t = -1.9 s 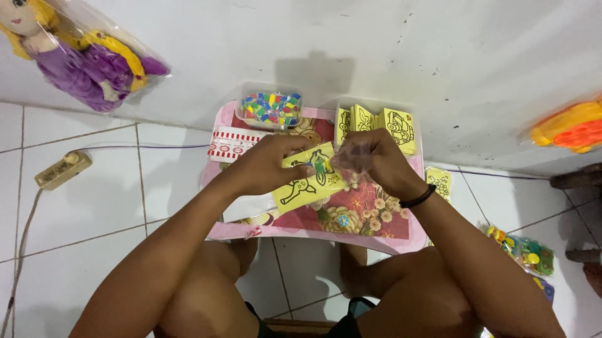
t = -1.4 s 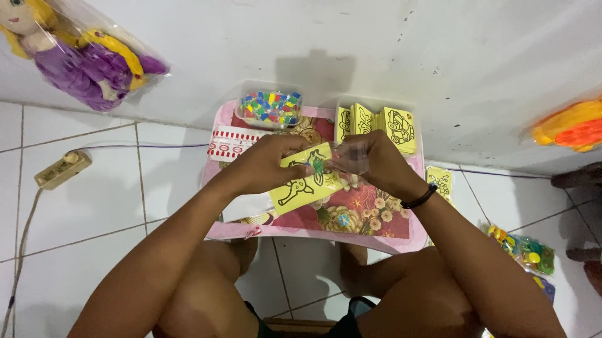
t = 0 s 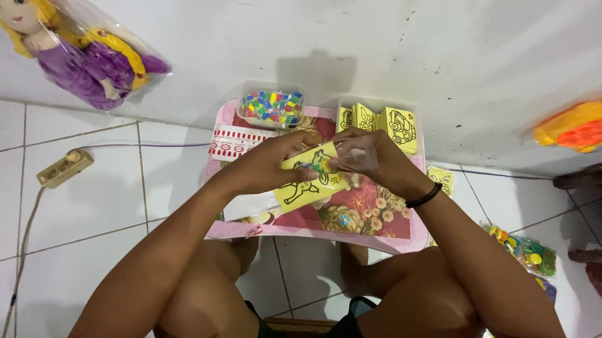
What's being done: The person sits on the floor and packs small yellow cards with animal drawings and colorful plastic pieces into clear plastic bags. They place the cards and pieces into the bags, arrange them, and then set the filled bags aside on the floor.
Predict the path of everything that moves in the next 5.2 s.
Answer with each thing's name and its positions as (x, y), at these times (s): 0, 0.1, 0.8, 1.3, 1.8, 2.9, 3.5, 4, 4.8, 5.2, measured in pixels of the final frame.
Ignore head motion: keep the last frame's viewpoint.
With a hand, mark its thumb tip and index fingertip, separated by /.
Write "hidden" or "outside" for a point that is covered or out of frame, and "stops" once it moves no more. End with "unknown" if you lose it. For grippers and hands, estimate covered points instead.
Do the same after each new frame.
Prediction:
clear bag with yellow deer card and colorful pieces: (309, 177) (312, 174) (315, 169) (319, 160) (318, 160) (314, 162) (312, 161) (305, 159) (277, 129) (275, 133)
left hand: (314, 173)/(318, 146) (312, 178)/(318, 144) (311, 171)/(318, 134) (306, 156)/(311, 120) (303, 156)/(313, 120) (303, 157)/(317, 123) (305, 158)/(316, 129) (305, 150)/(306, 131) (269, 122)/(270, 125) (268, 124)/(269, 127)
right hand: (336, 167)/(337, 167) (337, 164)/(339, 162) (342, 153)/(341, 166) (344, 147)/(356, 163) (336, 154)/(347, 154) (330, 153)/(352, 164) (333, 149)/(346, 162) (327, 147)/(333, 160) (327, 133)/(329, 135) (312, 152)/(308, 129)

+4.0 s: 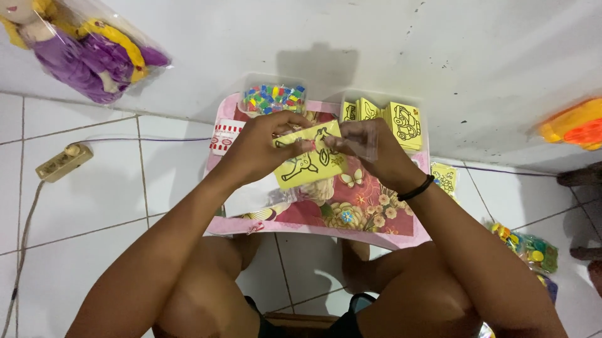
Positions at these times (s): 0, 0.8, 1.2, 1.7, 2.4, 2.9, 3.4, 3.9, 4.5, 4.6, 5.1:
clear bag with yellow deer card and colorful pieces: (309, 155) (281, 124) (279, 128) (282, 129) (292, 145) (306, 153) (306, 162) (311, 162) stops
wooden toothpick: hidden hidden hidden hidden (374, 101) (365, 128) (352, 151) hidden hidden hidden hidden
left hand: (310, 146)/(310, 126) (273, 116)/(274, 120) (272, 119)/(274, 122) (275, 124)/(277, 125) (285, 136)/(289, 135) (298, 144)/(302, 143) (300, 151)/(305, 148) (307, 152)/(312, 150) (309, 149)/(314, 147) (308, 146)/(310, 144) (304, 173)/(308, 142)
right hand: (332, 143)/(338, 157) (331, 129)/(333, 131) (316, 148)/(312, 124) (327, 125)/(329, 111) (385, 96)/(380, 103) (372, 130)/(367, 127) (376, 142)/(374, 139) (354, 157)/(352, 148) (345, 162)/(351, 162) (343, 154)/(348, 161) (341, 156)/(348, 165)

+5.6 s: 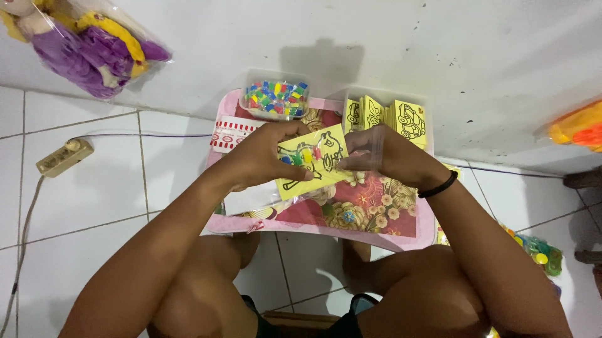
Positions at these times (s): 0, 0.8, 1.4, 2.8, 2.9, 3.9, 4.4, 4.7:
clear bag with yellow deer card and colorful pieces: (313, 161) (314, 164) (307, 120) (335, 163) (335, 163) (343, 153) (337, 141) (331, 136)
left hand: (307, 177)/(312, 147) (308, 178)/(313, 147) (306, 140)/(297, 106) (311, 134)/(306, 101) (310, 132)/(305, 100) (309, 125)/(301, 88) (302, 121)/(315, 109) (306, 125)/(314, 109)
right hand: (342, 166)/(344, 171) (336, 176)/(351, 177) (359, 118)/(348, 114) (365, 132)/(359, 133) (365, 131)/(359, 130) (374, 122)/(368, 122) (365, 129)/(371, 116) (358, 128)/(358, 103)

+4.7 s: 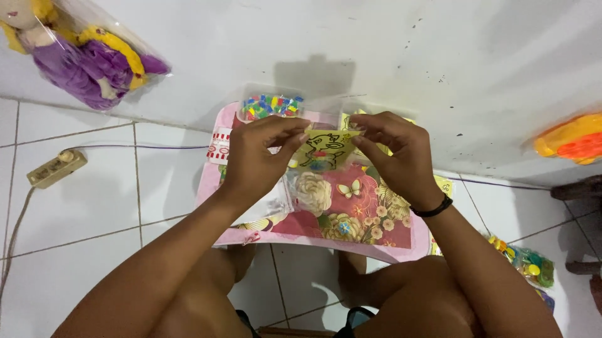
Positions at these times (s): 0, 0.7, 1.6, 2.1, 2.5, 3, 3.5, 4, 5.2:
clear bag with yellow deer card and colorful pieces: (325, 147) (322, 158) (348, 162) (337, 151) (336, 152) (321, 155) (332, 153) (431, 145) (486, 304)
left hand: (302, 137)/(310, 122) (297, 143)/(305, 133) (314, 156)/(313, 124) (305, 145)/(300, 118) (305, 148)/(302, 140) (296, 145)/(294, 136) (301, 151)/(298, 140) (312, 157)/(320, 147) (453, 293)/(460, 285)
right hand: (352, 139)/(351, 116) (342, 153)/(343, 145) (363, 132)/(364, 133) (354, 141)/(355, 143) (353, 144)/(356, 143) (351, 156)/(346, 146) (352, 145)/(352, 141) (400, 131)/(399, 128) (463, 284)/(461, 283)

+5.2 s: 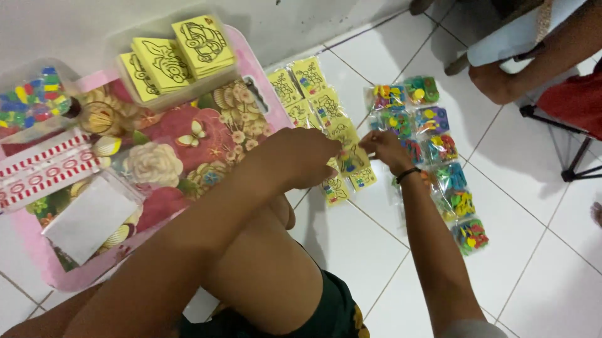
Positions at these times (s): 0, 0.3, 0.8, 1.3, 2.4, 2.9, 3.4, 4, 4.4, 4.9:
clear bag with yellow deer card and colorful pieces: (352, 160) (344, 186) (339, 183) (329, 180) hidden hidden hidden hidden hidden hidden
empty clear plastic bag: hidden hidden hidden hidden (161, 156) (156, 155) (155, 145) (111, 121) (74, 113) (93, 117)
left hand: (326, 167)/(334, 154) (334, 164)/(338, 156) (326, 162)/(329, 155) (306, 144)/(308, 136) (104, 172)/(112, 158) (105, 166)/(113, 152) (104, 164)/(114, 149) (95, 141)/(102, 114) (75, 120)/(71, 118) (69, 131)/(78, 122)
right hand: (362, 143)/(361, 144) (352, 178)/(353, 176) (353, 178)/(353, 175) (328, 132)/(328, 129) (201, 147)/(196, 129) (195, 146)/(191, 134) (196, 126)/(199, 113) (147, 112)/(148, 95) (102, 79)/(59, 32) (126, 106)/(115, 101)

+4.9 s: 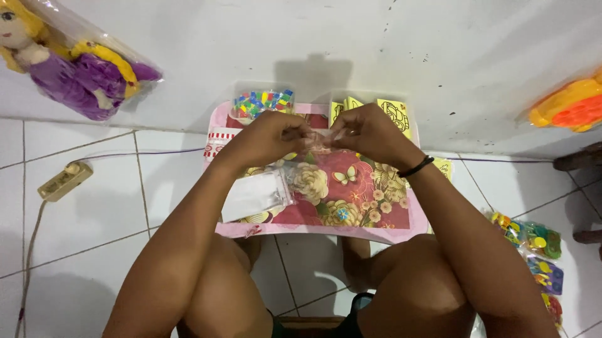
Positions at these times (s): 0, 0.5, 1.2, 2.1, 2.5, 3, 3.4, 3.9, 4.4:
empty clear plastic bag: (316, 143) (307, 133) (306, 138) (312, 143) (313, 145) (303, 150) stops
left hand: (304, 145)/(310, 143) (288, 144)/(286, 139) (291, 141)/(291, 136) (298, 150)/(302, 135) (309, 150)/(308, 139) (294, 147)/(293, 138) (293, 149)/(291, 142) (291, 149)/(289, 145) (290, 149)/(290, 147)
right hand: (335, 145)/(330, 138) (326, 140)/(328, 128) (330, 138)/(331, 127) (338, 114)/(324, 148) (344, 111)/(325, 136) (361, 91)/(353, 107) (354, 137)/(360, 134) (356, 135)/(363, 133) (359, 134)/(364, 133)

